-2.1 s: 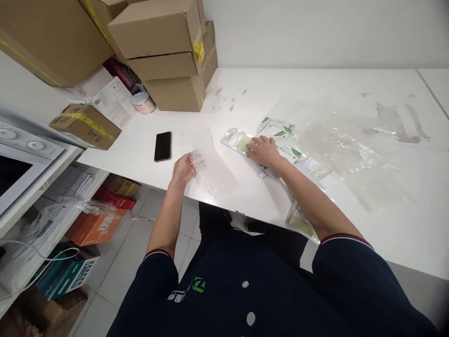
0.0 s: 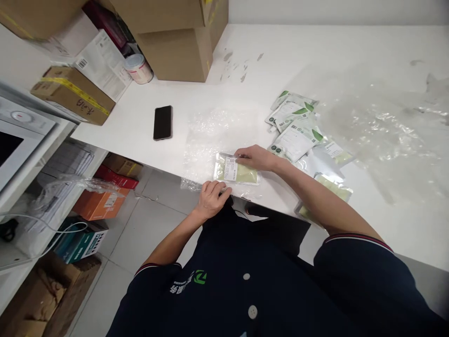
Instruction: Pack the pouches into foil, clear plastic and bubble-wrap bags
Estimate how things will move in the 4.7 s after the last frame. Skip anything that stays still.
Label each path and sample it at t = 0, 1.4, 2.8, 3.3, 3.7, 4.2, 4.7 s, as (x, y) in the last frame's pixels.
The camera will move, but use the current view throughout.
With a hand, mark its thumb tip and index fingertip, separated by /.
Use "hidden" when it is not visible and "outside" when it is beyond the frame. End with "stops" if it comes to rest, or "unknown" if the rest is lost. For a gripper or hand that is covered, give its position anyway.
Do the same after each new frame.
bubble-wrap bag: (219, 150) (227, 151) (221, 153) (216, 152) (210, 146) (218, 144) (231, 148)
small foil pouch of green powder: (236, 169) (238, 167) (238, 167) (231, 156) (221, 146) (227, 155) (234, 165)
left hand: (225, 190)/(230, 188) (225, 193)/(230, 167) (231, 185)/(235, 158) (210, 165)/(215, 150) (194, 143)/(188, 137) (211, 157)/(207, 147) (230, 145)/(230, 135)
right hand: (237, 160)/(235, 162) (248, 177)/(241, 170) (239, 155)/(248, 142) (242, 159)/(238, 156) (234, 140)/(238, 123) (234, 159)/(241, 156) (241, 143)/(238, 121)

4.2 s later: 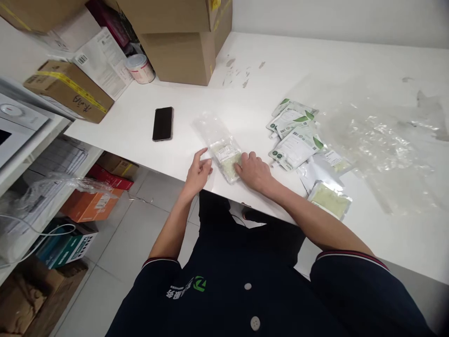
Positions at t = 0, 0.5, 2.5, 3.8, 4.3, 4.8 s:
bubble-wrap bag: (220, 148) (232, 152) (192, 119) (190, 124) stops
small foil pouch of green powder: (229, 159) (234, 169) (191, 116) (189, 123) stops
small clear plastic bag: hidden hidden (387, 191) (274, 142) (260, 145) (241, 153)
left hand: (212, 161)/(208, 150) (233, 149)/(233, 140) (195, 135)/(196, 128) (245, 141)/(241, 143) (252, 129)/(250, 133) (226, 166)/(233, 169)
right hand: (235, 164)/(242, 161) (244, 148)/(241, 126) (410, 187)/(421, 190) (299, 146)/(291, 148) (271, 152)/(280, 129) (373, 140)/(351, 143)

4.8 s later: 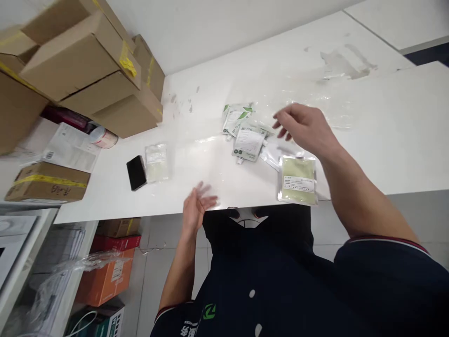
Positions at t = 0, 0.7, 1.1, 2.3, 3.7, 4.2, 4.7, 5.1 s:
large foil pouch of green powder: (298, 179) (299, 175) (206, 188) (201, 184) (193, 186) (195, 193) (202, 184) (198, 188)
small clear plastic bag: (202, 168) (198, 171) (199, 176) (200, 174) (197, 178) (196, 184) (200, 175) (196, 184)
left hand: (193, 186)/(204, 184) (202, 213)/(202, 201) (204, 217)/(200, 215) (181, 179)/(185, 180) (181, 185)/(180, 183) (200, 175)/(193, 179) (197, 171)/(192, 157) (193, 173)/(185, 163)
right hand: (279, 116)/(273, 123) (321, 188)/(310, 182) (212, 179)/(220, 183) (207, 169)/(207, 163) (199, 187)/(197, 179) (208, 181)/(201, 175) (207, 165)/(203, 156) (202, 169)/(206, 169)

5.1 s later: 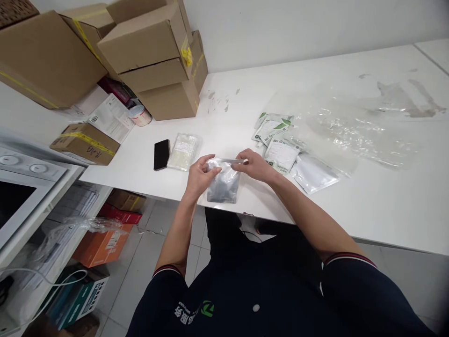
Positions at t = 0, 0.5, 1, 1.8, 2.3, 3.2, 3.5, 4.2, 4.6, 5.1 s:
large foil pouch of green powder: (224, 183) (208, 160) (208, 154) (205, 158) stops
small clear plastic bag: (224, 179) (208, 159) (208, 154) (205, 157) stops
clear plastic bag: (326, 145) (326, 145) (327, 137) (259, 152) (204, 81) (250, 172) (246, 168) stops
green and white spout pouch: (282, 154) (282, 154) (282, 154) (282, 154) (282, 154) (260, 153) (231, 195) (245, 185) (244, 191) (240, 184)
left hand: (222, 167)/(215, 156) (219, 168)/(213, 156) (219, 165)/(216, 155) (222, 150)/(233, 153) (174, 100)/(177, 86) (256, 199)/(265, 191) (254, 208)/(260, 207) (256, 205)/(261, 202) (245, 205)/(249, 200) (230, 174)/(229, 178)
right hand: (231, 166)/(235, 167) (216, 148)/(217, 146) (305, 153)/(311, 144) (284, 156)/(278, 167) (267, 162)/(264, 156) (264, 158)/(258, 153) (227, 201)/(229, 201) (245, 195)/(238, 175) (248, 197)/(239, 182) (252, 174)/(252, 176)

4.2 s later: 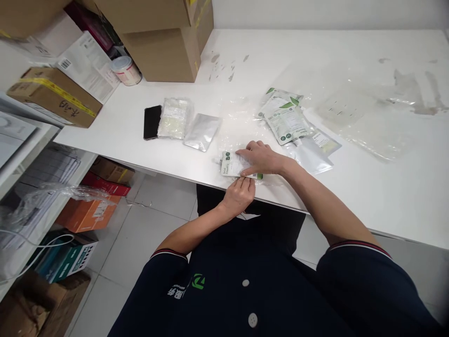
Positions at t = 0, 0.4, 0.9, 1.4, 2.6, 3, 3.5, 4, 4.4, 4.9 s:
clear plastic bag: (246, 145) (244, 144) (245, 144) (243, 143) (240, 157) (238, 147) (241, 153) (245, 151) (244, 158) (242, 136)
green and white spout pouch: (241, 164) (240, 170) (238, 161) (234, 158) (234, 160) (227, 155) (235, 160) (243, 158) (243, 159) (241, 137)
left hand: (249, 184)/(254, 182) (239, 183)/(243, 179) (228, 150)/(225, 155) (231, 140)/(224, 147) (227, 167)/(224, 166) (223, 156)/(211, 143) (243, 143)/(231, 142) (238, 137)/(234, 120) (239, 139)/(240, 132) (235, 133)/(229, 128)
right hand: (240, 173)/(235, 153) (243, 175)/(235, 161) (250, 152)/(249, 155) (248, 147)/(253, 153) (250, 152)/(244, 154) (235, 162)/(232, 152) (243, 163)/(236, 161) (257, 140)/(254, 132) (251, 147)/(252, 149) (248, 128)/(248, 126)

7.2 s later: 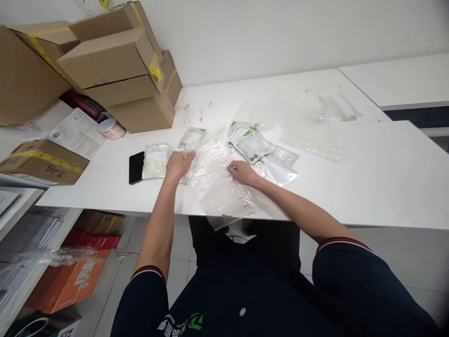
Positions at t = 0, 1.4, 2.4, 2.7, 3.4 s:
clear plastic bag with black marks: (219, 180) (219, 178) (220, 166) (217, 166) (220, 176)
green and white spout pouch with kiwi picture: (252, 147) (228, 199) (221, 176) (221, 177) (221, 181)
left hand: (195, 152)/(192, 153) (216, 223)/(220, 220) (205, 168)/(207, 169) (207, 188)/(213, 174) (199, 183)/(206, 179)
right hand: (226, 169)/(230, 172) (239, 190)/(242, 193) (232, 171)/(235, 176) (230, 168)/(232, 167) (231, 186)/(229, 183)

